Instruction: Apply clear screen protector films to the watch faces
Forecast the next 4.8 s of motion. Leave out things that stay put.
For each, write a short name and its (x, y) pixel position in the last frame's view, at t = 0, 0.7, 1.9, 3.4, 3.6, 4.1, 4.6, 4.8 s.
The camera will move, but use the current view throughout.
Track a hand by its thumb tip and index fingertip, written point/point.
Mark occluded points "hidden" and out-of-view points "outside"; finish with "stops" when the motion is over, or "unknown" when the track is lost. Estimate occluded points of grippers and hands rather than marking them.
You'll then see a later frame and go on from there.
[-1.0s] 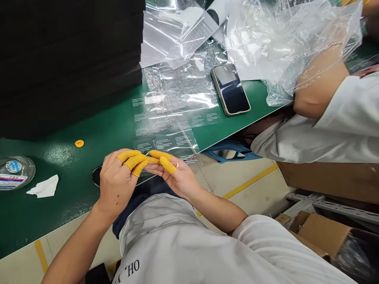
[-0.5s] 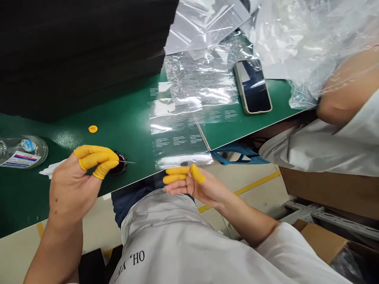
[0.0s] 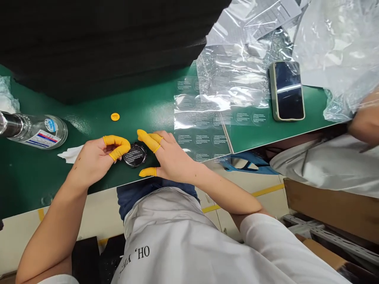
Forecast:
left hand: (127, 149)/(127, 148) (134, 147)/(131, 147) (133, 148)/(132, 147) (135, 177)/(134, 163) (142, 172)/(142, 158) (135, 169)/(136, 164) (139, 164)/(140, 160) (142, 166)/(146, 162)
right hand: (138, 173)/(132, 133) (137, 172)/(130, 134) (136, 169)/(130, 132) (134, 169)/(131, 137) (136, 166)/(132, 138) (137, 167)/(130, 130) (141, 163)/(130, 131) (144, 161)/(132, 135)

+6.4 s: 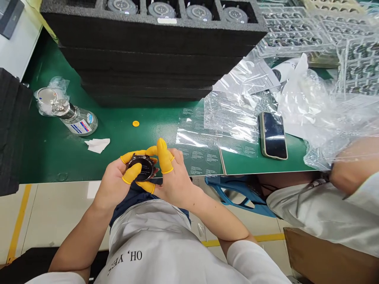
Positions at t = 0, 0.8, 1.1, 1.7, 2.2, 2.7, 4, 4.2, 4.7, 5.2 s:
round black watch: (142, 167) (145, 165) (144, 164) outside outside outside hidden hidden hidden hidden
round black watch: (122, 6) (122, 6) (122, 6) (122, 6) outside hidden (143, 162) stops
white wiping cloth: (97, 145) (97, 145) (97, 145) (97, 145) (97, 145) (97, 145) (97, 145) (108, 144) (145, 154) (141, 157)
round printed protector film: (142, 167) (145, 165) (144, 166) outside outside outside hidden hidden hidden hidden
left hand: (145, 162)/(150, 154) (139, 163)/(143, 151) (142, 158)/(139, 144) outside (109, 8)/(95, 3) unknown
right hand: (141, 175)/(157, 140) (141, 171)/(165, 139) (140, 171)/(164, 138) (140, 166)/(154, 133) (140, 165)/(153, 131) (142, 166)/(166, 125) (141, 173)/(151, 136) (140, 173)/(150, 136) (139, 171)/(148, 139) (139, 170)/(144, 142)

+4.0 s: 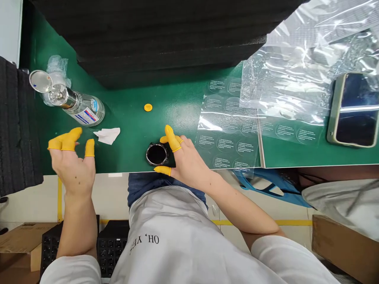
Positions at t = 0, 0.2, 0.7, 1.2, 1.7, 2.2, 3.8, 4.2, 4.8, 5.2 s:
white wiping cloth: (107, 136) (117, 133) (159, 143) (155, 147) (150, 150) (120, 137) (108, 137) stops
left hand: (93, 142)/(81, 129) (121, 133)/(119, 131) (155, 145)/(157, 145) (155, 159)/(160, 161) (145, 153)/(148, 152) (128, 138)/(123, 133) (218, 159)/(221, 153) (218, 167)/(221, 163) (214, 169)/(223, 168) (195, 179)/(203, 184)
right hand: (155, 164)/(166, 123) (154, 164)/(165, 123) (153, 163)/(162, 126) (153, 161)/(158, 129) (154, 162)/(159, 128) (170, 161)/(171, 124) unknown

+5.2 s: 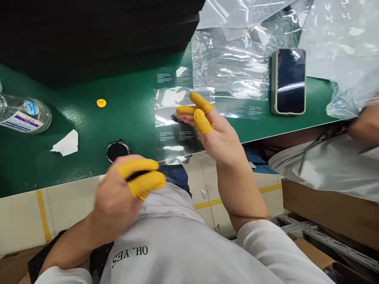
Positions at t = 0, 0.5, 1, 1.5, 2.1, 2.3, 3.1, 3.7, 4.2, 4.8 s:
round black watch: (118, 151) (120, 152) (121, 153) (122, 153) (122, 153) (122, 153) (103, 148) outside hidden hidden
round printed protector film: hidden (118, 154) (119, 153) (119, 153) (122, 153) (121, 153) (104, 148) outside hidden hidden
left hand: (151, 173)/(159, 176) (107, 144)/(110, 150) (118, 143)/(112, 150) (119, 142)/(116, 147) (118, 145)/(116, 145) (119, 144)/(116, 145) (103, 153)/(100, 124) unknown
right hand: (193, 113)/(181, 93) (118, 175)/(111, 131) (119, 170)/(115, 133) (119, 168)/(117, 140) (121, 167)/(116, 140) (121, 167)/(118, 141) (138, 140)/(136, 104) (132, 138)/(129, 138) (128, 138)/(129, 110) (114, 170)/(124, 107)

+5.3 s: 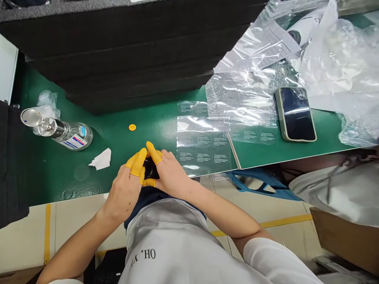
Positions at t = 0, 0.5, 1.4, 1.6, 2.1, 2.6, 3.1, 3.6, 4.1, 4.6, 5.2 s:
white wiping cloth: (101, 159) (101, 159) (138, 159) (140, 165) (144, 175) (137, 157) (86, 161) stops
round printed protector film: hidden hidden hidden hidden hidden hidden hidden hidden hidden (152, 172) (143, 169)
clear sheet of printed films: (203, 145) (203, 145) (203, 145) (203, 145) (203, 145) (203, 145) (199, 145) (193, 147) (190, 145) (197, 143) (197, 143)
left hand: (135, 171)/(145, 157) (86, 172)/(75, 153) (137, 163)/(139, 163) (142, 163)/(148, 167) (136, 176)/(140, 176) (130, 161)/(134, 159) unknown
right hand: (144, 179)/(139, 147) (143, 181)/(140, 147) (143, 178)/(146, 140) (142, 177)/(144, 142) (141, 177)/(143, 148) (141, 177)/(142, 146) (232, 135)/(220, 108) (217, 133)/(211, 112) (211, 129)/(203, 110) (174, 166)/(171, 131) (143, 184)/(138, 148)

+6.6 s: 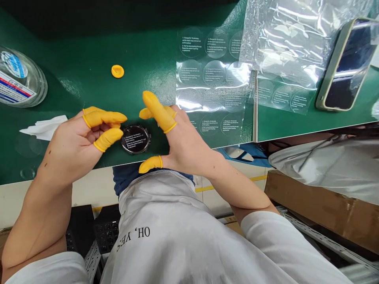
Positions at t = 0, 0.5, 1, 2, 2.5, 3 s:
round black watch: hidden hidden hidden hidden (135, 118) (150, 140)
clear sheet of printed films: (212, 105) (210, 109) (212, 99) (226, 100) (238, 102) (238, 102)
left hand: (125, 134)/(126, 119) (131, 143)/(135, 97) unknown
right hand: (139, 172)/(134, 111) (187, 122)/(203, 63) (181, 115)/(184, 77) (179, 114)/(181, 75) (151, 157)/(159, 89) (142, 150)/(134, 114)

